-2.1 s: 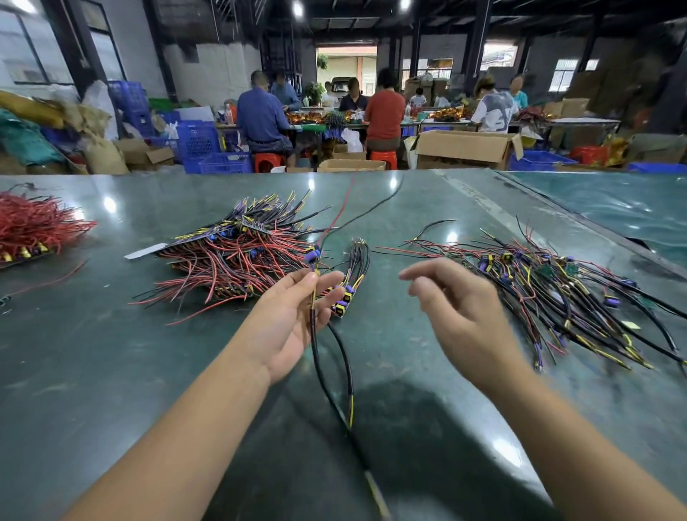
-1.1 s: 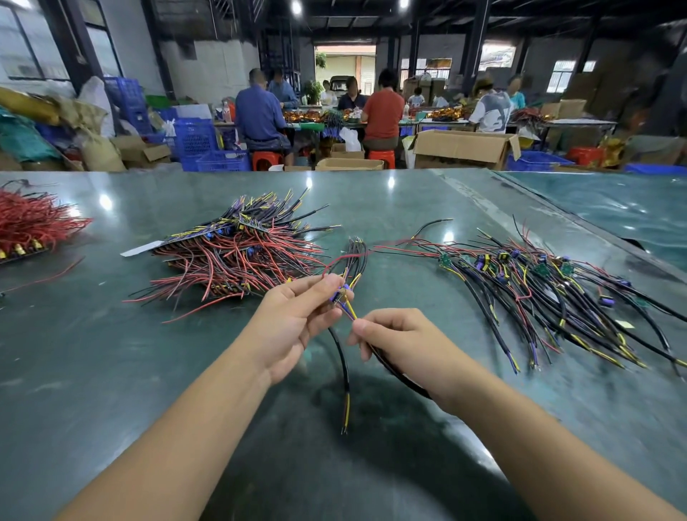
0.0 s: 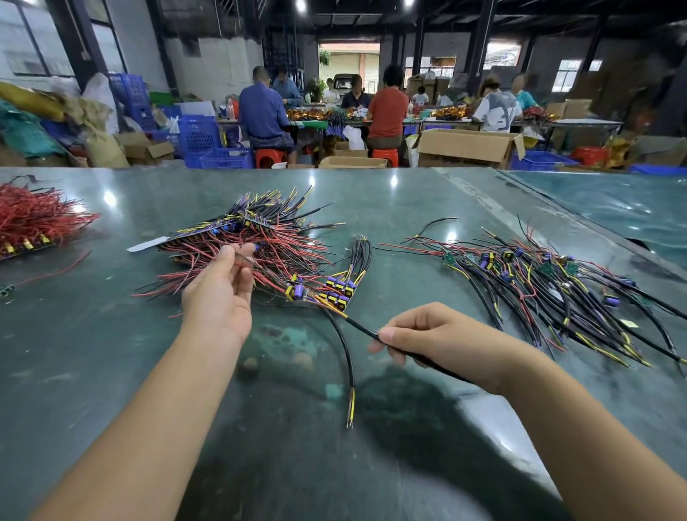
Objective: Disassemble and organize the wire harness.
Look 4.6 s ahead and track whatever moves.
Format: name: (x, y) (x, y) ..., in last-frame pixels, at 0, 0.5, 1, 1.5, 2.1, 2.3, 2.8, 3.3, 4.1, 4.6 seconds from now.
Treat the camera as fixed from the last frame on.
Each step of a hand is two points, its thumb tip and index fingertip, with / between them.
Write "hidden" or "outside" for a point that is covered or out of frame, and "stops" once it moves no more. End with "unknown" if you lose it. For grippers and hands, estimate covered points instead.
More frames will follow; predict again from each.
black cable harness with small circuit board: (317, 301) (311, 285) (307, 268) (312, 304) (292, 330) (296, 314) (509, 269) hidden hidden hidden
black cable harness with small circuit board: (338, 331) (338, 331) (338, 331) (338, 331) (338, 331) (338, 331) (338, 331) (338, 331) (367, 303) (383, 288)
left hand: (231, 247)/(235, 246) (212, 249)/(215, 247) (200, 248)/(203, 246) (229, 233)/(234, 229) (236, 242)/(242, 238) (234, 239)/(240, 234) (259, 242)/(265, 231) (311, 308)/(321, 282) (341, 291)/(349, 279) (344, 267)/(354, 287)
right hand: (377, 329)/(369, 354) (414, 301)/(435, 329) (420, 288)/(428, 303) (413, 350)/(430, 357) (334, 398)/(342, 379) (360, 346)/(352, 347) (510, 295)/(505, 296) (395, 319)/(380, 309) (371, 298)/(351, 307) (385, 307)/(360, 292)

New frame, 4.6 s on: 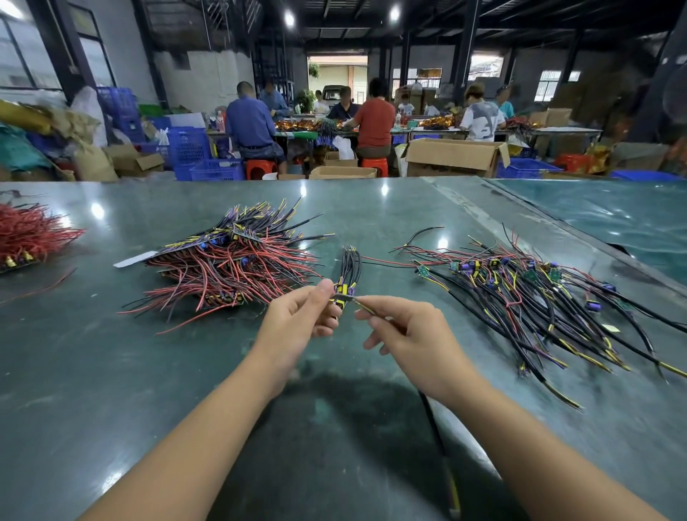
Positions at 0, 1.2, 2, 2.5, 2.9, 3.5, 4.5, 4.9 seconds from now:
black cable harness with small circuit board: (363, 307) (357, 330) (353, 320) (353, 326) (347, 319) (350, 322) (334, 317) (337, 321)
left hand: (330, 281)/(341, 301) (344, 319)/(345, 300) (333, 292)/(340, 294) (264, 275)/(267, 273) (251, 247)/(306, 263) (271, 260)/(315, 268) (330, 299)/(335, 294) (331, 306)/(336, 295)
right hand: (373, 320)/(347, 306) (344, 330)/(354, 330) (348, 321)/(356, 324) (349, 327)/(358, 329) (352, 320)/(360, 322) (353, 323)/(359, 323) (373, 326)/(368, 331) (371, 325)/(368, 336)

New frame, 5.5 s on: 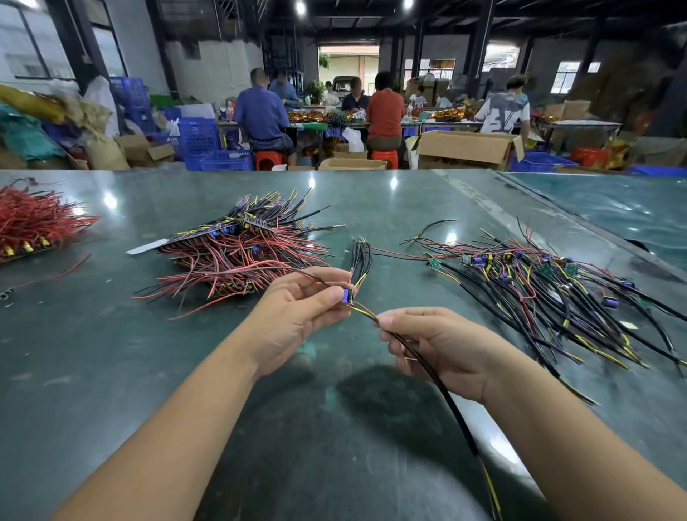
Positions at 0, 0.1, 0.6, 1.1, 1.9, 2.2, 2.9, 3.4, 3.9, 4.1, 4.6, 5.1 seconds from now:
black cable harness with small circuit board: (363, 309) (362, 310) (361, 299) (364, 307) (495, 246) hidden hidden hidden hidden hidden hidden hidden
bunch of joined circuit boards with wires: (356, 277) (356, 277) (356, 277) (356, 277) (356, 277) (332, 280) (311, 250) (346, 254) (348, 278) (355, 288) (346, 283) (342, 300)
left hand: (340, 294)/(349, 279) (342, 295)/(351, 281) (341, 291)/(350, 275) (346, 288)/(349, 270) (298, 282)/(305, 264) (294, 290)/(304, 274) (331, 281)/(341, 271) (352, 289)/(356, 272) (360, 301)/(363, 281) (365, 305)/(364, 285) (351, 292)/(348, 278) (357, 307)/(362, 287)
right hand: (373, 325)/(372, 326) (369, 323)/(376, 328) (375, 306)/(377, 318) (381, 309)/(388, 327) (470, 247)/(463, 243) (329, 300)/(349, 285) (349, 285)/(365, 268) (360, 279)/(354, 265) (372, 276)/(363, 274) (372, 280)/(365, 279) (361, 287)/(363, 290) (364, 290)/(360, 289)

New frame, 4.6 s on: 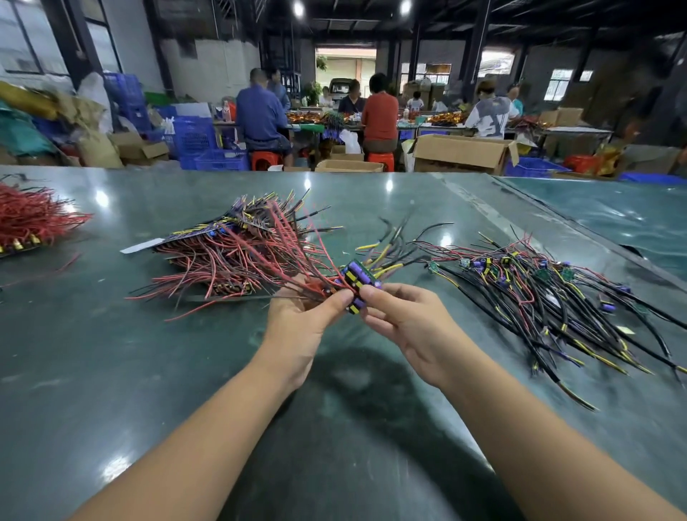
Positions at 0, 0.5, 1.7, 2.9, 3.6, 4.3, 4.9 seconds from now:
bunch of joined circuit boards with wires: (359, 286) (362, 299) (355, 299) (277, 264) (304, 250) (237, 237) (317, 251)
left hand: (351, 294)/(348, 280) (357, 309)/(362, 289) (354, 309)/(356, 293) (283, 255)/(278, 253) (305, 246)/(304, 240) (226, 228)/(221, 228) (310, 259)/(303, 248)
right hand: (361, 289)/(363, 292) (364, 292)/(360, 291) (357, 292)/(369, 310) (387, 292)/(393, 280) (340, 277)/(327, 266) (496, 263)/(485, 243) (363, 289)/(355, 275)

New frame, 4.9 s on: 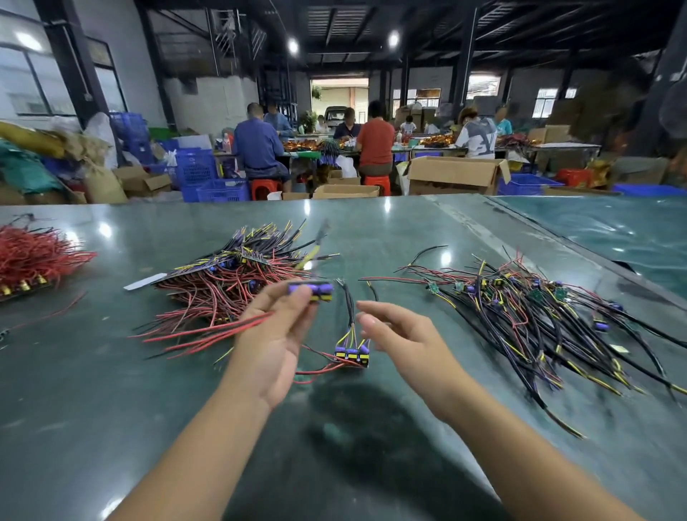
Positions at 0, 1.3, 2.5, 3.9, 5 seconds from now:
bunch of joined circuit boards with wires: (311, 290) (359, 337) (356, 367) stops
left hand: (306, 296)/(299, 285) (260, 289)/(258, 284) (362, 356)/(344, 341) (357, 357)/(358, 342) (337, 352)/(337, 338)
right hand: (358, 321)/(350, 308) (367, 331)/(365, 330) (354, 332)/(359, 327) (355, 335)/(357, 343) (444, 284)/(434, 307)

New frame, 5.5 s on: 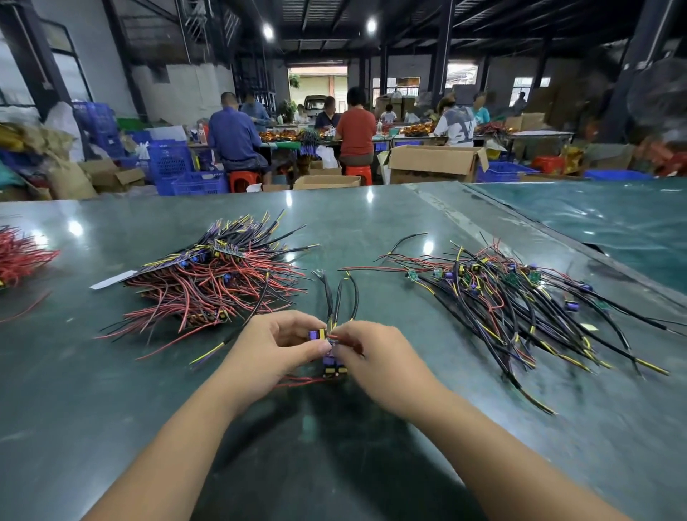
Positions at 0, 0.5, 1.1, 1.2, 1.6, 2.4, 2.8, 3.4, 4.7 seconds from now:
bunch of joined circuit boards with wires: (334, 365) (334, 365) (334, 365) (334, 365) (328, 357) (324, 345) (324, 337) (326, 334) (329, 347)
black cable harness with small circuit board: (319, 336) (428, 235) (457, 278) (459, 275) (465, 274) hidden hidden hidden hidden
left hand: (329, 350)/(330, 333) (302, 314)/(305, 300) (294, 318)/(301, 301) (297, 319)/(304, 304) (318, 350)/(324, 341) (262, 299)/(266, 304) (342, 331)/(342, 326) (331, 338)/(316, 297) (332, 342)/(325, 341)
right hand: (331, 343)/(322, 338) (439, 256)/(422, 266) (467, 306)/(442, 283) (474, 308)/(444, 284) (355, 341)/(344, 337) (331, 351)/(332, 336) (327, 340)/(338, 309) (339, 331)/(335, 328) (362, 313)/(360, 313)

